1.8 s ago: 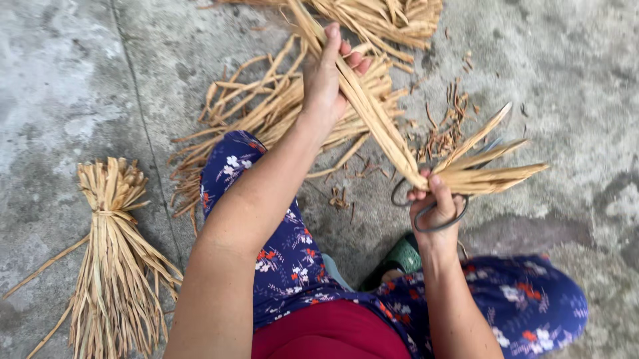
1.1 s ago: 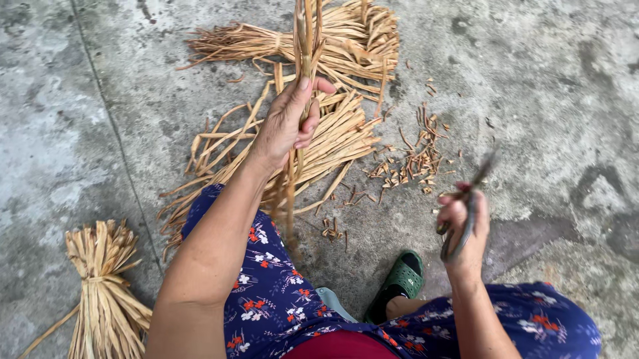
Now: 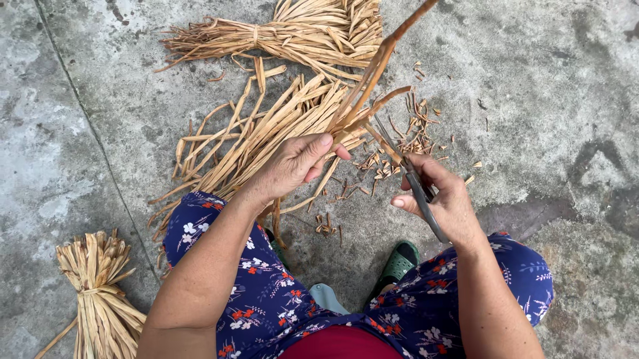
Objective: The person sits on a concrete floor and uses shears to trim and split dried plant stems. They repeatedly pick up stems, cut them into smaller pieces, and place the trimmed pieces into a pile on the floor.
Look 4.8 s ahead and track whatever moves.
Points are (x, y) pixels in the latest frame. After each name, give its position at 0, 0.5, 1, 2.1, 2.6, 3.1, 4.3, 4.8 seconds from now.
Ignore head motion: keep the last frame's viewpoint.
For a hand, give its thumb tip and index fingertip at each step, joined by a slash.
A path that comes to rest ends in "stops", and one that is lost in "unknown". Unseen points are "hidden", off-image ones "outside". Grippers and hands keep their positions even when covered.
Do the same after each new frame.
black metal shears: (409, 175) (412, 166) (434, 165) (389, 162) (436, 168) (636, 258) hidden (601, 251)
small bunch of thin dried stems: (319, 148) (318, 146) (318, 152) (336, 138) (415, 169) (533, 214) (474, 231) (474, 231)
left hand: (328, 138)/(345, 160) (326, 139)/(342, 153) (332, 152)/(334, 149) (353, 129)/(363, 134) (395, 191)/(380, 120) (436, 235)/(445, 209) (357, 178)/(361, 158) (323, 193)/(317, 173)
right hand: (390, 203)/(402, 163) (395, 189)/(403, 167) (406, 185)/(424, 149) (359, 200)/(375, 162) (408, 167)/(421, 148) outside outside (618, 248)/(615, 247)

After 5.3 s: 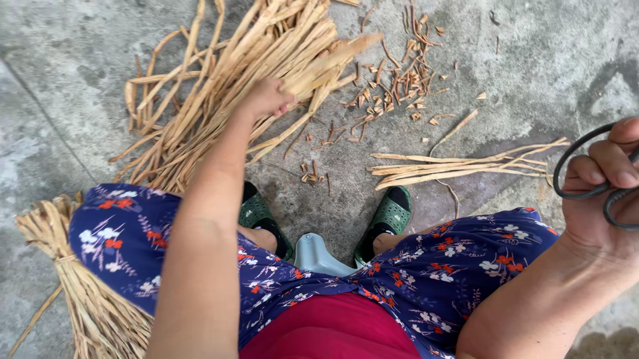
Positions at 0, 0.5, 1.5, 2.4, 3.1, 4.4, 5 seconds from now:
black metal shears: (602, 177) (525, 73) (437, 76) (536, 90) (565, 102) (495, 95) (380, 129)
small bunch of thick dried stems: (285, 95) (264, 63) (370, 130) (358, 155) (351, 154) (348, 156) (310, 138)
left hand: (299, 98)/(291, 91) (276, 56)/(289, 42) (384, 152)/(391, 95) (376, 156)/(387, 144) (371, 159)/(382, 145) (373, 155)/(377, 142) (341, 125)/(334, 108)
right hand: (628, 156)/(629, 149) (491, 87)/(515, 56) (392, 115)/(424, 68) (453, 113)/(514, 76) (495, 111)/(541, 84) (433, 124)/(470, 81) (347, 172)/(378, 112)

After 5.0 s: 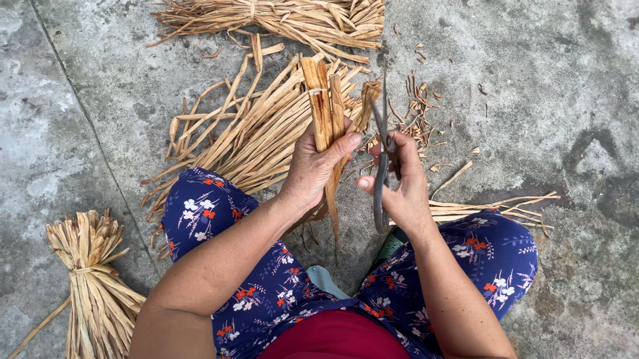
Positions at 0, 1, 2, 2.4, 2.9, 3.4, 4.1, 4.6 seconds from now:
black metal shears: (384, 148) (472, 123) (372, 161) (369, 160) (372, 162) (445, 156) (448, 145) (431, 145)
small bunch of thick dried stems: (329, 150) (353, 166) (325, 156) (330, 154) (328, 155) (350, 169) (360, 169) (350, 163)
left hand: (355, 139)/(349, 129) (378, 173)/(380, 158) (346, 141)/(345, 139) (351, 142)/(349, 142) (352, 146)/(350, 151) (366, 160)/(375, 155) (379, 186)/(381, 152) (369, 167)/(372, 159)
right hand: (357, 179)/(383, 137) (421, 143)/(448, 116) (342, 190)/(374, 144) (339, 185)/(368, 148) (350, 178)/(362, 161) (389, 158)/(416, 142) (394, 158)/(419, 139) (380, 160)/(405, 138)

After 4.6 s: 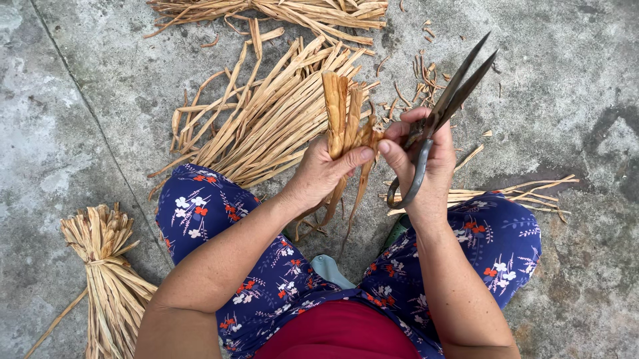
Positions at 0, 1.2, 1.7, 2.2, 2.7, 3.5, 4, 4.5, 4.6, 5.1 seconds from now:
black metal shears: (431, 127) (386, 144) (391, 134) (439, 129) (453, 121) (404, 159) (400, 159) (374, 158) (369, 156) (364, 155)
small bunch of thick dried stems: (346, 150) (329, 145) (341, 148) (365, 152) (348, 161) (324, 138) (325, 139) (317, 138) (316, 140) (327, 141)
left hand: (367, 153)/(370, 145) (349, 135)/(353, 134) (353, 138)/(364, 134) (380, 164)/(371, 133) (371, 173)/(358, 123) (332, 148)/(322, 125) (330, 152)/(326, 120) (340, 138)/(336, 127) (336, 133)/(336, 126) (344, 132)/(345, 130)
right hand: (378, 146)/(404, 120) (351, 156)/(367, 139) (357, 148)/(374, 129) (375, 145)/(407, 118) (395, 151)/(418, 117) (376, 188)/(395, 137) (372, 191)/(390, 138) (342, 183)/(370, 135) (337, 181)/(366, 134) (328, 173)/(364, 139)

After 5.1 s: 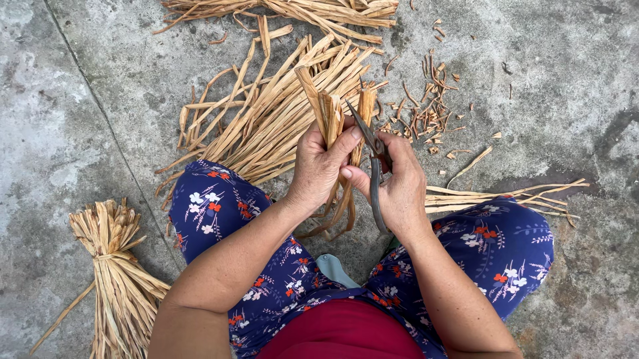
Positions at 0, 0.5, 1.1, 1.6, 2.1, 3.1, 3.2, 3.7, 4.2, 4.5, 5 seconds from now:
black metal shears: (376, 157) (376, 156) (409, 139) (405, 141) (437, 171) (473, 133) (468, 133) (492, 142) (408, 141) (442, 139) (455, 141)
small bunch of thick dried stems: (339, 142) (340, 141) (339, 140) (347, 152) (347, 171) (345, 104) (328, 89) (279, 66) (303, 105) (301, 101) (294, 100)
left hand: (357, 133)/(358, 130) (357, 131)/(353, 130) (355, 129)/(360, 126) (372, 152)/(375, 123) (373, 186)/(376, 159) (313, 51)/(323, 51) (271, 11)/(285, 23) (278, 13)/(311, 32) (327, 100)/(337, 119) (317, 109)/(324, 124) (312, 106)/(318, 120)
right hand: (340, 174)/(376, 139) (346, 172)/(368, 153) (365, 158)/(383, 137) (381, 152)/(395, 121) (402, 178)/(408, 138) (431, 138)/(457, 117) (426, 141)/(446, 122) (464, 139)/(476, 125) (398, 158)/(391, 130) (415, 152)/(425, 128) (427, 150)/(433, 140)

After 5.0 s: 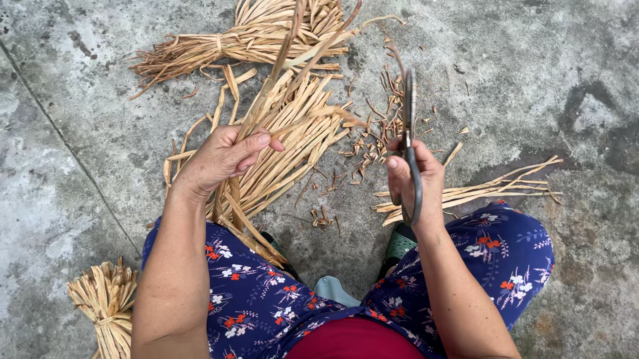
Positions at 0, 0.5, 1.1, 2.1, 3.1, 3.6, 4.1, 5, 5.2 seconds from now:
black metal shears: (409, 145) (401, 149) (421, 144) (423, 140) (351, 159) (471, 152) outside hidden hidden
small bunch of thick dried stems: (252, 135) (276, 151) (258, 141) (282, 165) (325, 151) (409, 157) (453, 153) (481, 171) (481, 171)
left hand: (269, 137)/(279, 149) (288, 163)/(297, 172) (274, 156)/(286, 162) (283, 178)/(288, 179) (336, 110)/(339, 113) (412, 190)/(408, 152) (471, 156)/(465, 146) (370, 160)/(373, 140) (303, 147)/(290, 128)
right hand: (386, 157)/(391, 147) (375, 166)/(388, 141) (397, 154)/(398, 142) (397, 153)/(407, 129) (322, 173)/(335, 146) (462, 110)/(460, 121) outside (630, 207)/(618, 216) (620, 201)/(609, 209)

